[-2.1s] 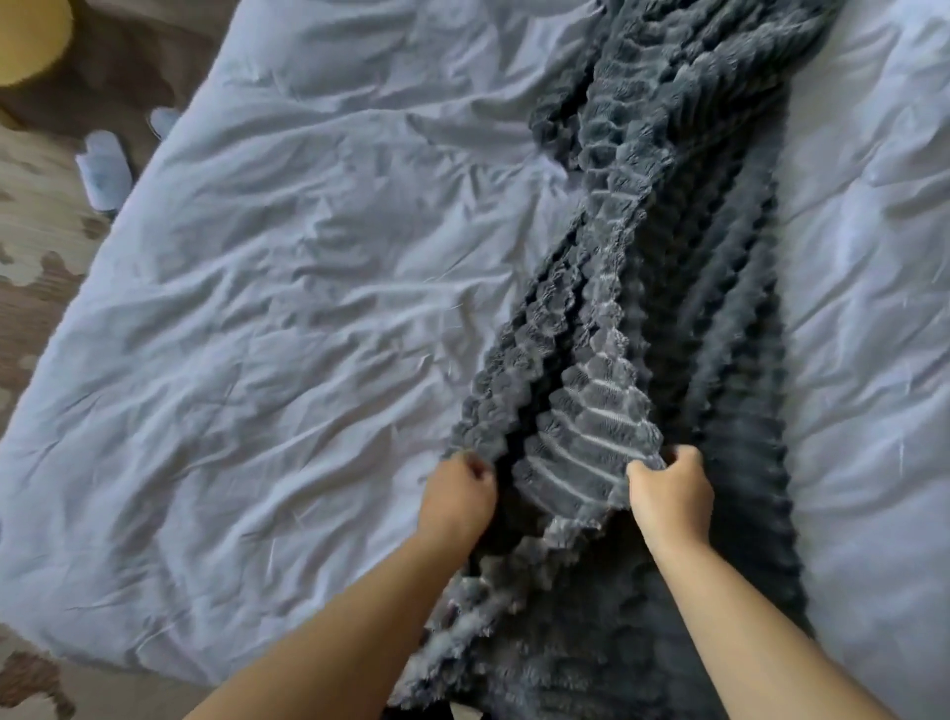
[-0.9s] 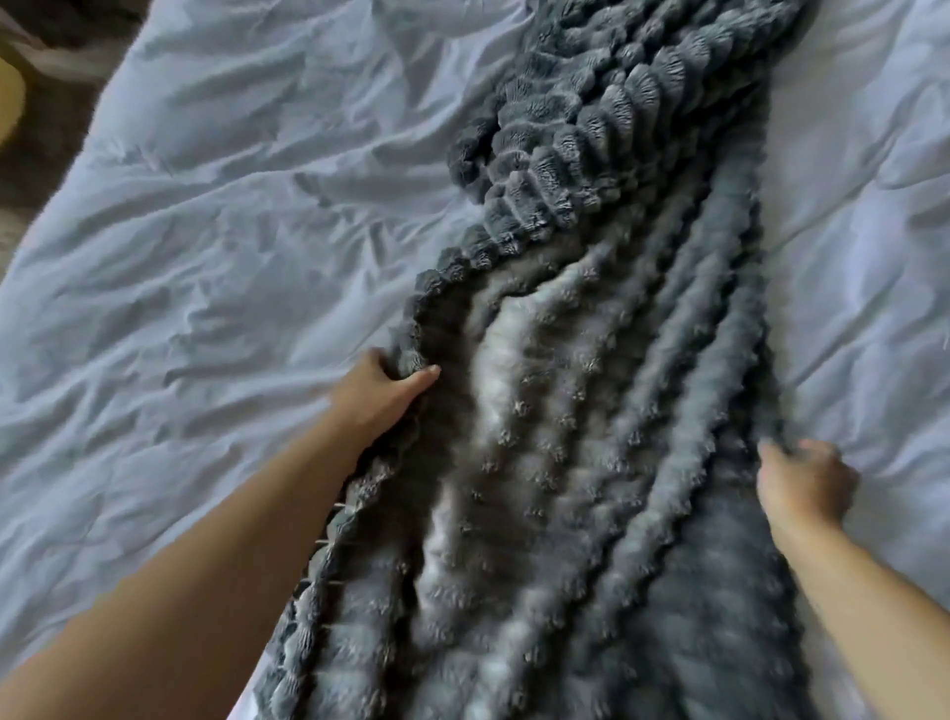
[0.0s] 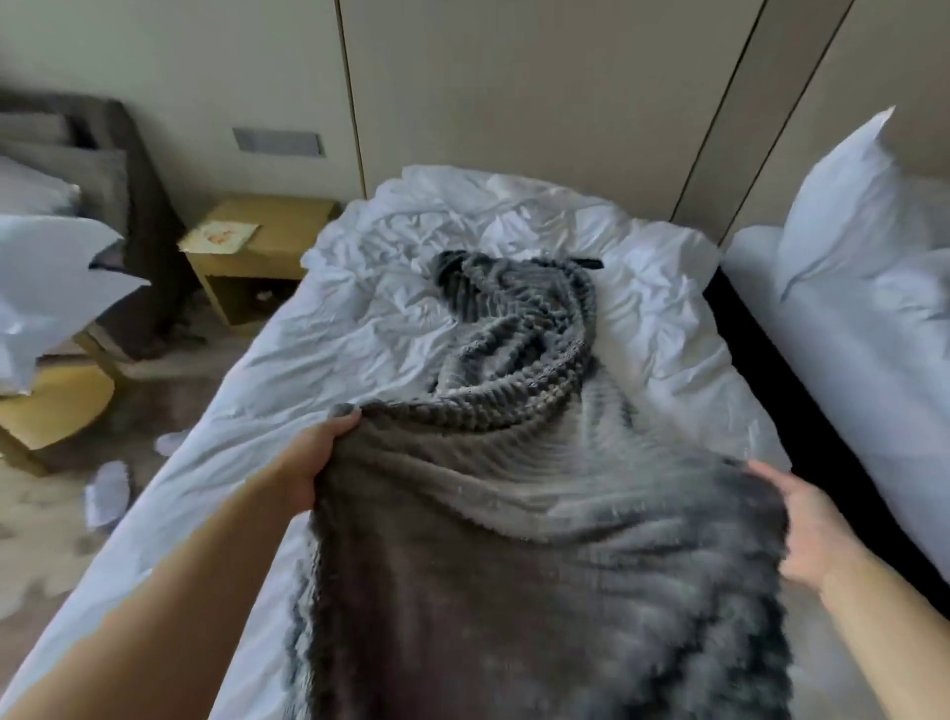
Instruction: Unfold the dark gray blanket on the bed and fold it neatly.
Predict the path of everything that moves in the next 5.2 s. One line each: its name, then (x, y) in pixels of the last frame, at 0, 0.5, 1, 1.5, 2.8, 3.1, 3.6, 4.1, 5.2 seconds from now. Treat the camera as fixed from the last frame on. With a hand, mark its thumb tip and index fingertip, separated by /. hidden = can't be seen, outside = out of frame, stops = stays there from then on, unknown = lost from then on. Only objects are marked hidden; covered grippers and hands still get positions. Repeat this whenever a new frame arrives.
dark gray ribbed blanket: (542, 512) (552, 540) (533, 545) (541, 500) (511, 506) (526, 496) (517, 507) (505, 495) (523, 492)
left hand: (364, 414)/(377, 433) (335, 413)/(353, 425) (415, 526)/(417, 510) (490, 528)/(496, 562) (398, 479)/(420, 476) (504, 516)/(515, 527) (414, 497)/(432, 494) (447, 457)/(478, 480) (518, 543)/(526, 569)
right hand: (750, 463)/(718, 475) (832, 458)/(795, 453) (688, 610)/(695, 609) (521, 542)/(519, 539) (613, 520)/(604, 503) (536, 491)/(507, 506) (550, 496)/(542, 499) (548, 496)/(533, 497) (539, 511)/(529, 510)

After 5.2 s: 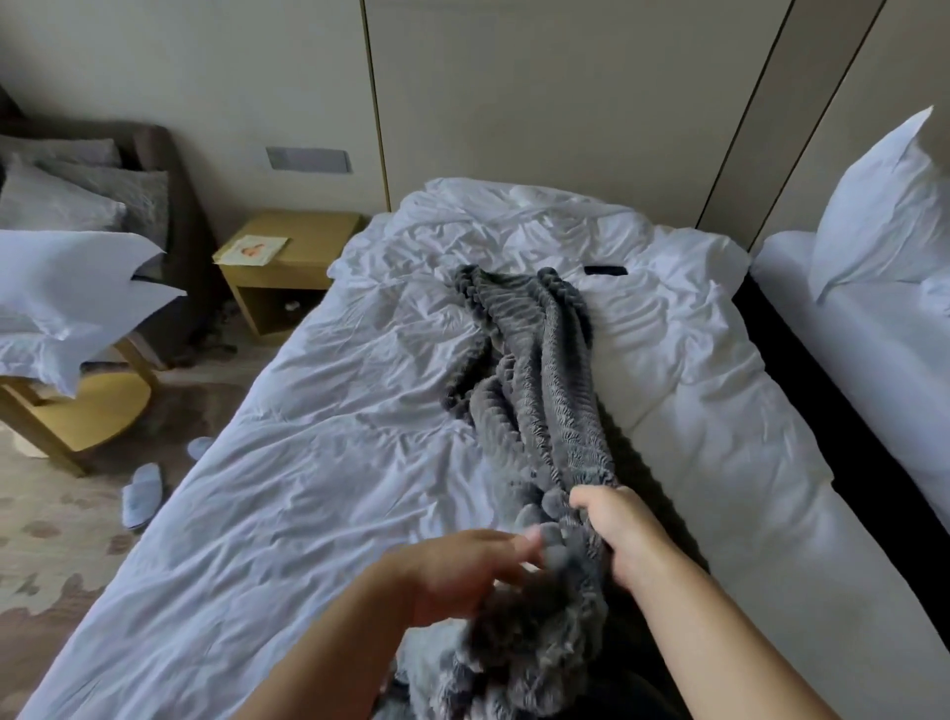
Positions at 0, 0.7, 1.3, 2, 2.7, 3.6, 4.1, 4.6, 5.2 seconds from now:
dark gray ribbed blanket: (549, 490) (562, 500) (553, 493) (555, 526) (550, 551) (588, 530) (575, 561) (581, 531) (569, 542)
left hand: (544, 539)/(553, 568) (478, 565)/(499, 529) (506, 474)/(522, 504) (539, 548)/(530, 555) (525, 521)/(558, 538) (490, 388)/(501, 389) (534, 441)/(538, 440) (559, 479)/(591, 539) (504, 534)/(510, 526)
right hand: (565, 511)/(555, 510) (652, 459)/(662, 456) (505, 622)/(523, 624) (569, 511)/(558, 511) (536, 504)/(516, 529) (660, 371)/(660, 370) (549, 514)/(511, 504) (557, 500)/(548, 509) (609, 506)/(571, 529)

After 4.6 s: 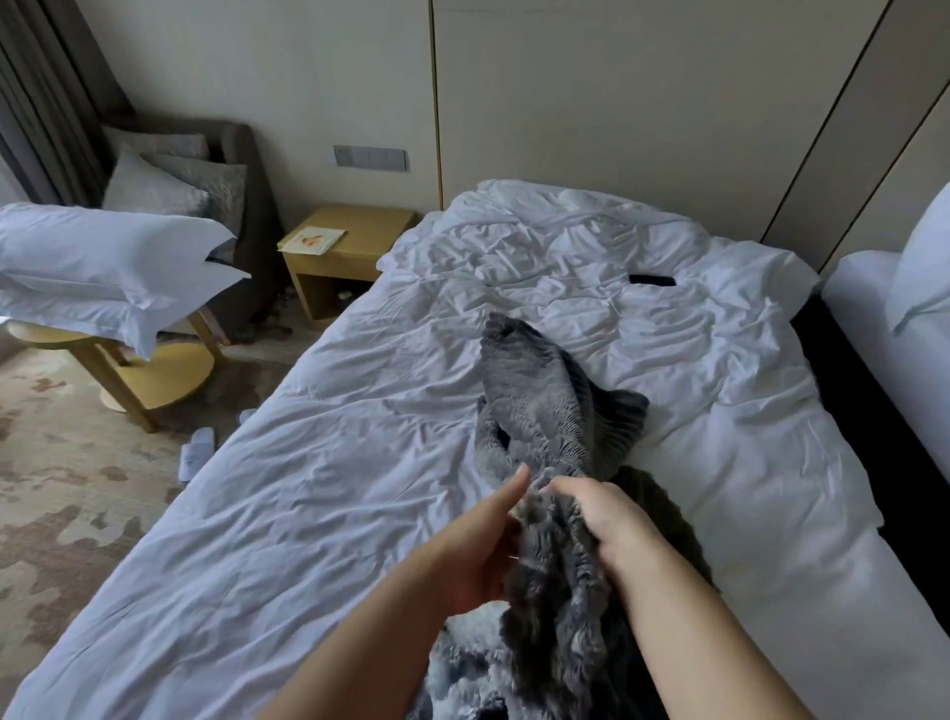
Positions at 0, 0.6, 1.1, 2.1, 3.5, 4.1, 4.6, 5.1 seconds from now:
dark gray ribbed blanket: (557, 527) (554, 541) (586, 478) (554, 554) (532, 550) (541, 489) (554, 516) (510, 510)
left hand: (539, 473)/(564, 535) (495, 525)/(502, 519) (550, 385)/(560, 349) (518, 548)/(521, 576) (447, 519)/(457, 512) (462, 414)/(478, 369) (539, 314)/(584, 371) (510, 381)/(479, 366)
right hand: (539, 495)/(531, 503) (595, 509)/(555, 527) (647, 384)/(646, 343) (574, 600)/(587, 567) (544, 512)/(558, 553) (634, 412)/(632, 404) (526, 366)/(508, 378) (516, 397)/(458, 382)

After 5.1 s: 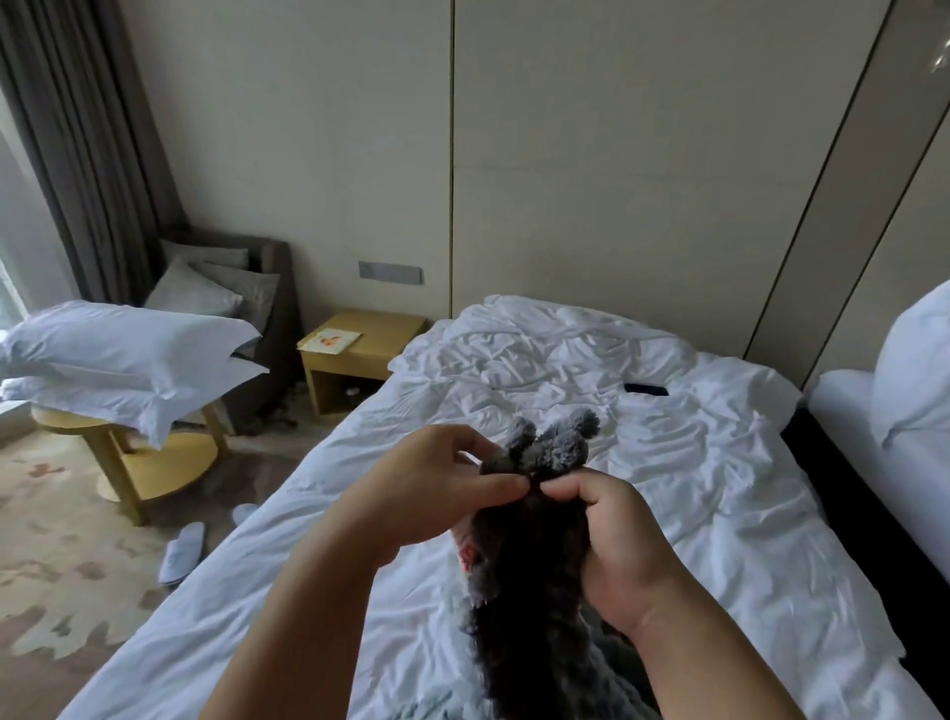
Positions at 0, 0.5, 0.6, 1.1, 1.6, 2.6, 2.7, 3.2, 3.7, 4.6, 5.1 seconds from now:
dark gray ribbed blanket: (531, 594) (524, 593) (548, 598) (537, 593) (522, 617) (467, 207) (495, 226) (550, 325) (501, 326) (556, 364) (533, 373)
left hand: (530, 481)/(504, 467) (488, 452)/(497, 459) (473, 445)/(476, 459) (523, 454)/(530, 472) (503, 434)/(515, 457) outside outside (549, 161)/(554, 149) (407, 44)/(439, 20) (608, 257)/(635, 135) (559, 206)/(585, 166)
right hand: (536, 494)/(488, 480) (520, 461)/(502, 465) (628, 446)/(610, 454) (563, 466)/(567, 455) (494, 513)/(475, 486) outside (573, 26)/(599, 42) (595, 134)/(625, 148) (630, 366)/(630, 371) (597, 190)/(596, 201) (641, 254)/(599, 262)

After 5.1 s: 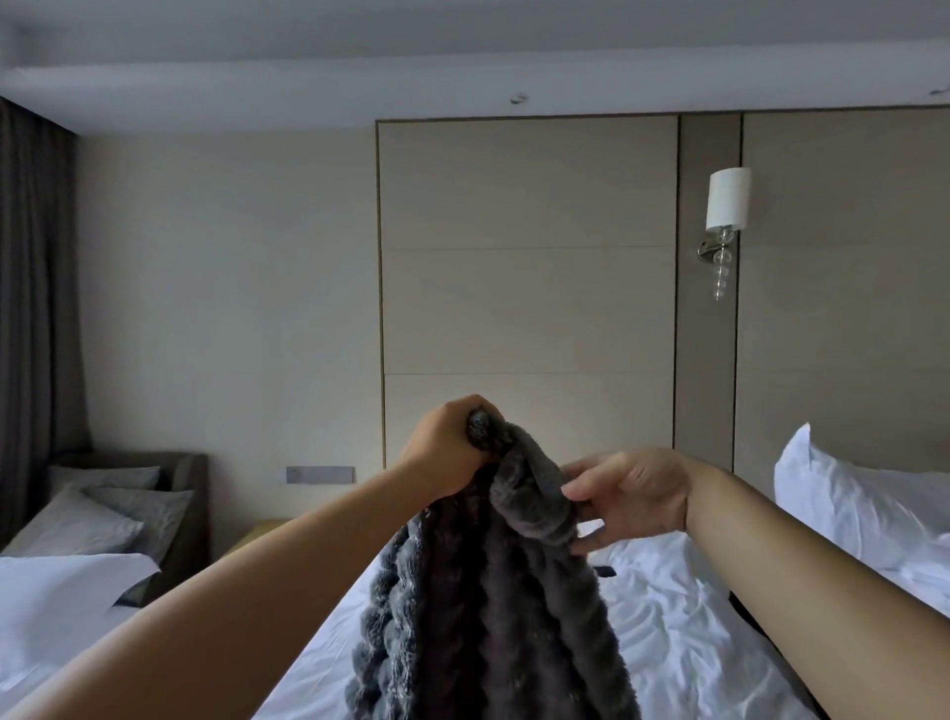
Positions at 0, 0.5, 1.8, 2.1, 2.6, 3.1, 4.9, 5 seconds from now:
dark gray ribbed blanket: (490, 609) (530, 613) outside outside outside outside hidden outside
left hand: (489, 453)/(505, 430) (528, 492)/(516, 481) (313, 609)/(303, 617) (329, 697)/(345, 691) outside (438, 579)/(437, 587) unknown
right hand: (556, 498)/(527, 500) (625, 418)/(613, 417) (734, 569)/(727, 564) (715, 652)/(724, 650) outside (590, 582)/(586, 591) unknown

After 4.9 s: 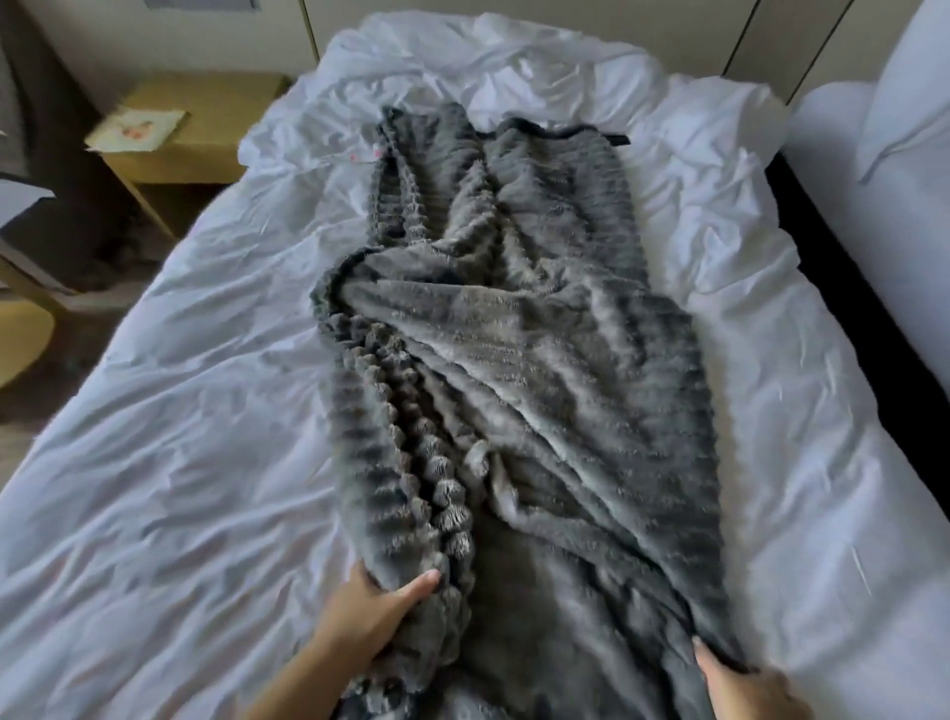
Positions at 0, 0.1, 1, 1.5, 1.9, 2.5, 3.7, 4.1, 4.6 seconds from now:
dark gray ribbed blanket: hidden (528, 427) (541, 546) (539, 563) (535, 543) (582, 696) hidden hidden hidden

